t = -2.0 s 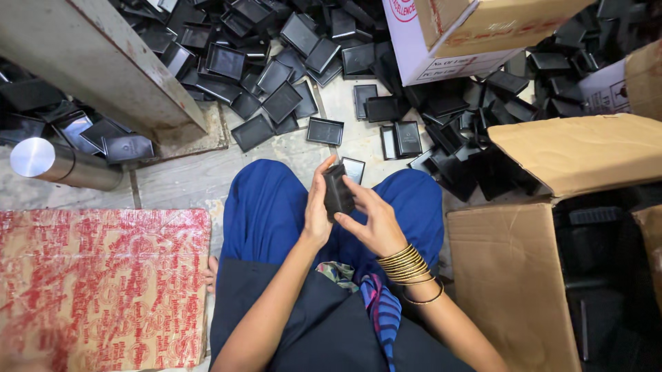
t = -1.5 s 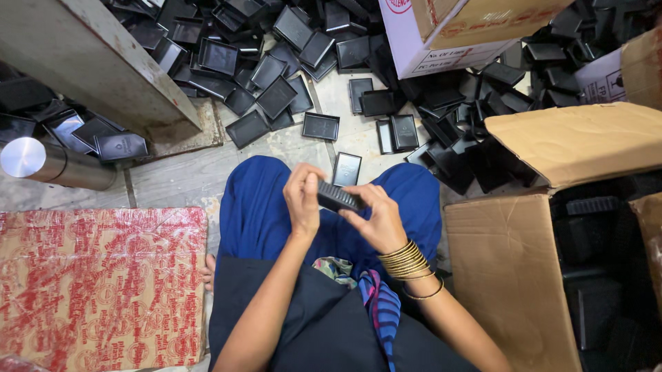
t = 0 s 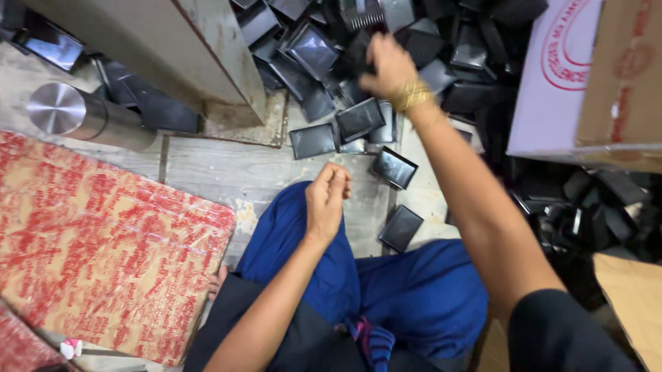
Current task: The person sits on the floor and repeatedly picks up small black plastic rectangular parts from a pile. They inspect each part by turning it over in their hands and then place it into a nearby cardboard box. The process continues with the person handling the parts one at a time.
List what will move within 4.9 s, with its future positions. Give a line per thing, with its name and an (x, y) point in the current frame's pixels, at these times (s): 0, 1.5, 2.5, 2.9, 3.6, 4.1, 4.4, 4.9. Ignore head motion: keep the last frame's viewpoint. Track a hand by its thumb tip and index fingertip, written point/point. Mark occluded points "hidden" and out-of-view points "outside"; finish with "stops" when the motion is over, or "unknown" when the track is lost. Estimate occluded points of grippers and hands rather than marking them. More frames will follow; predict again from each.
black plastic case: hidden (362, 269) (335, 304) (593, 244) hidden hidden hidden hidden
black ribbed plastic case half: hidden hidden hidden hidden (339, 263) (334, 270) (341, 268) (351, 283)
black plastic case half: hidden (461, 303) (461, 303) (461, 303) (461, 303) (439, 263) (444, 355) outside
left hand: (341, 171)/(347, 181) (345, 243)/(367, 225) (307, 258)/(320, 275) (293, 246)/(315, 228) (357, 268)/(334, 229) (310, 239)/(344, 240) (316, 240)/(346, 237) (339, 260)/(365, 245)
right hand: (359, 77)/(370, 42) (354, 301)/(385, 252) (331, 330)/(346, 311) (549, 298)/(557, 266) (358, 286)/(355, 274) (418, 248)/(426, 245) (460, 325)/(444, 311) (411, 353)/(443, 337)

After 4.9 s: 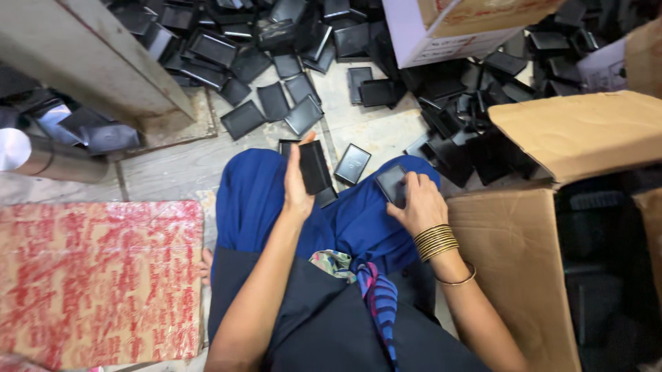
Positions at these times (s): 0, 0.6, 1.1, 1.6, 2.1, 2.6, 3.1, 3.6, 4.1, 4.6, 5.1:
black ribbed plastic case half: (313, 167) (319, 170) (321, 164) (320, 173) (321, 170) (328, 182) (380, 80) hidden hidden hidden hidden
black plastic case half: (392, 186) (328, 161) (329, 160) (346, 161) (326, 167) (336, 181) (380, 73) hidden hidden hidden hidden
black ribbed plastic case half: hidden hidden hidden hidden hidden hidden hidden hidden (353, 129) (342, 160) (296, 159)
left hand: (292, 146)/(313, 133) (303, 147)/(317, 132) (303, 147)/(316, 131) (297, 152)/(315, 140) (303, 151)/(317, 138) (320, 156)/(316, 160) (285, 150)/(286, 137) (276, 152)/(288, 147) (285, 157)/(296, 153) (359, 180)/(325, 139) (280, 154)/(277, 135)
right hand: (388, 206)/(405, 180) (326, 185)/(340, 142) (321, 188)/(330, 146) (339, 184)/(352, 145) (321, 193)/(335, 147) (333, 199)/(338, 176) (383, 109)/(388, 87) (382, 77)/(432, 53) (342, 149)/(358, 107) (360, 148)/(347, 148) (363, 139)/(368, 127)

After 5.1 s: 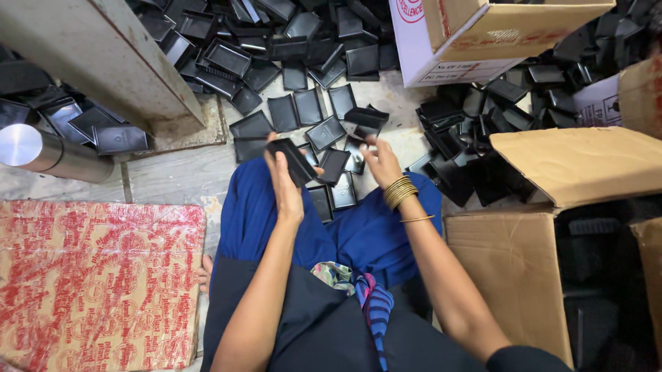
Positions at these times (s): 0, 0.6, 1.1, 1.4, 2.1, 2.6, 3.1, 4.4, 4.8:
black ribbed plastic case half: (293, 162) (314, 156) (317, 158) (324, 168) (339, 175) (335, 197) (419, 63) hidden hidden
black plastic case half: hidden (378, 136) (418, 196) (398, 182) (347, 174) (338, 195) (419, 60) hidden hidden
left hand: (277, 155)/(275, 137) (295, 137)/(308, 128) (299, 137)/(317, 128) (305, 148)/(325, 137) (327, 161)/(343, 148) (306, 158)/(314, 176) (304, 157)/(315, 160) (305, 163)/(311, 171) (301, 164)/(306, 171)
right hand: (360, 147)/(366, 135) (391, 133)/(393, 133) (408, 192)/(430, 176) (386, 199)/(407, 168) (335, 194)/(351, 153) (337, 210)/(342, 188) (422, 104)/(432, 89) (400, 161)/(398, 155) (324, 214)/(320, 209)

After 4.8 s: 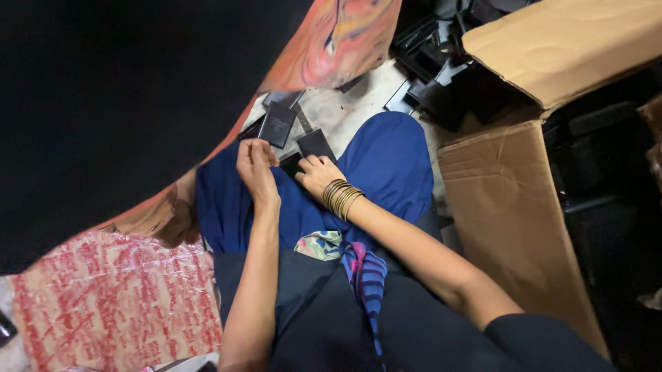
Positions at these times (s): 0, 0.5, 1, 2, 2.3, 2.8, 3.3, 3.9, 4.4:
black plastic case: (316, 147) (281, 143) (286, 142) (298, 140) (316, 149) (315, 160) hidden hidden hidden
black plastic case half: hidden hidden hidden hidden hidden (315, 132) (315, 132) (315, 132) (301, 142)
left hand: (256, 141)/(265, 147) (279, 153)/(268, 140) (284, 115)/(288, 106) (269, 135)/(285, 115) (288, 126)/(289, 141) (278, 131)/(288, 148) (262, 126)/(268, 122) (259, 125)/(268, 124) (283, 122)/(285, 116)
right hand: (306, 183)/(301, 179) (299, 161)/(293, 145) (302, 153)/(312, 119) (300, 171)/(303, 110) (318, 170)/(312, 133) (320, 172)/(324, 156) outside (374, 67)/(376, 52) (322, 144)/(320, 138)

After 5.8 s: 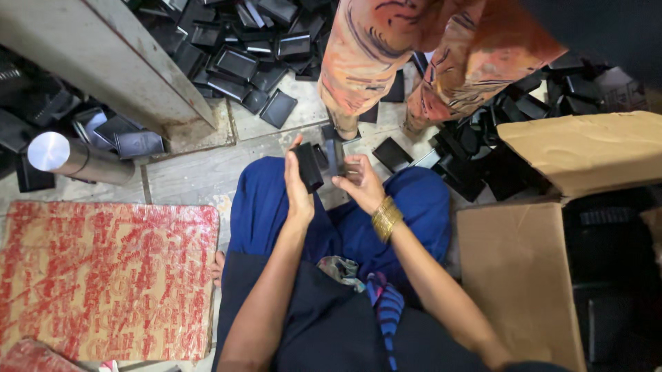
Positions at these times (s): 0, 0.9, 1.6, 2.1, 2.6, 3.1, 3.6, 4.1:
black plastic case half: (308, 167) (329, 183) (368, 217) (438, 169) hidden hidden hidden hidden
black plastic case half: (334, 157) (333, 181) (370, 218) (440, 169) hidden hidden hidden hidden
black ribbed plastic case half: (316, 158) (316, 158) (316, 158) (316, 158) (316, 158) (318, 161) (315, 147) (317, 172)
black plastic case half: hidden (342, 134) (342, 134) (342, 134) (342, 134) (342, 134) (345, 140) (337, 163)
left hand: (290, 152)/(300, 136) (298, 158)/(312, 162) (292, 159)/(318, 170) (305, 165)/(314, 175) (285, 162)/(297, 167) (323, 174)/(323, 163) (298, 129)/(310, 121) (308, 165)/(312, 147)
right hand: (333, 182)/(346, 157) (336, 198)/(338, 172) (379, 225)/(375, 204) (460, 180)/(465, 167) unknown

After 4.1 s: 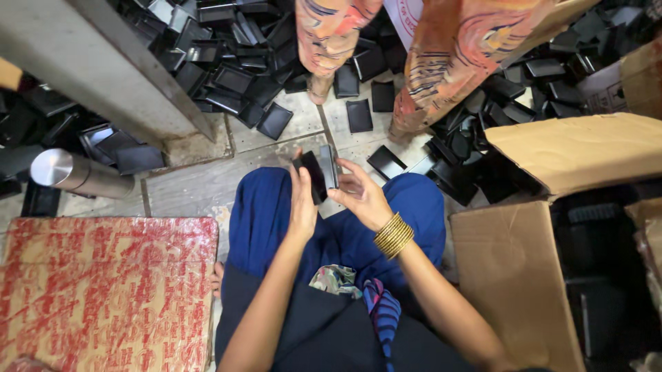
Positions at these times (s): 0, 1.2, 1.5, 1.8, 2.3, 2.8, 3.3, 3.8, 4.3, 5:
black ribbed plastic case half: (310, 177) (331, 204) (331, 209) (482, 138) hidden hidden hidden hidden hidden hidden
black plastic case half: (329, 166) (334, 204) (333, 209) (485, 136) hidden hidden hidden hidden hidden hidden
black plastic case half: (386, 162) (386, 162) (386, 162) (386, 162) (386, 162) (375, 155) (400, 193) (386, 203) (365, 183) (352, 199)
black ribbed plastic case half: hidden hidden hidden hidden hidden hidden hidden (313, 154) (342, 185) (337, 205)
left hand: (301, 169)/(305, 153) (300, 171)/(307, 184) (300, 173)/(310, 190) (271, 169)/(285, 164) (283, 165)/(294, 169) (301, 165)/(309, 171) (255, 93)/(219, 56) (312, 164)/(310, 147) (335, 197)/(335, 164) (324, 186)/(342, 171)
right hand: (329, 198)/(337, 162) (330, 218)/(331, 194) (333, 222)/(337, 204) (478, 154)/(505, 148) (513, 69)/(526, 62) (380, 170)/(382, 165) (407, 210)/(412, 187) (384, 225)/(399, 210) (368, 212)/(376, 196) (346, 224)/(364, 186)

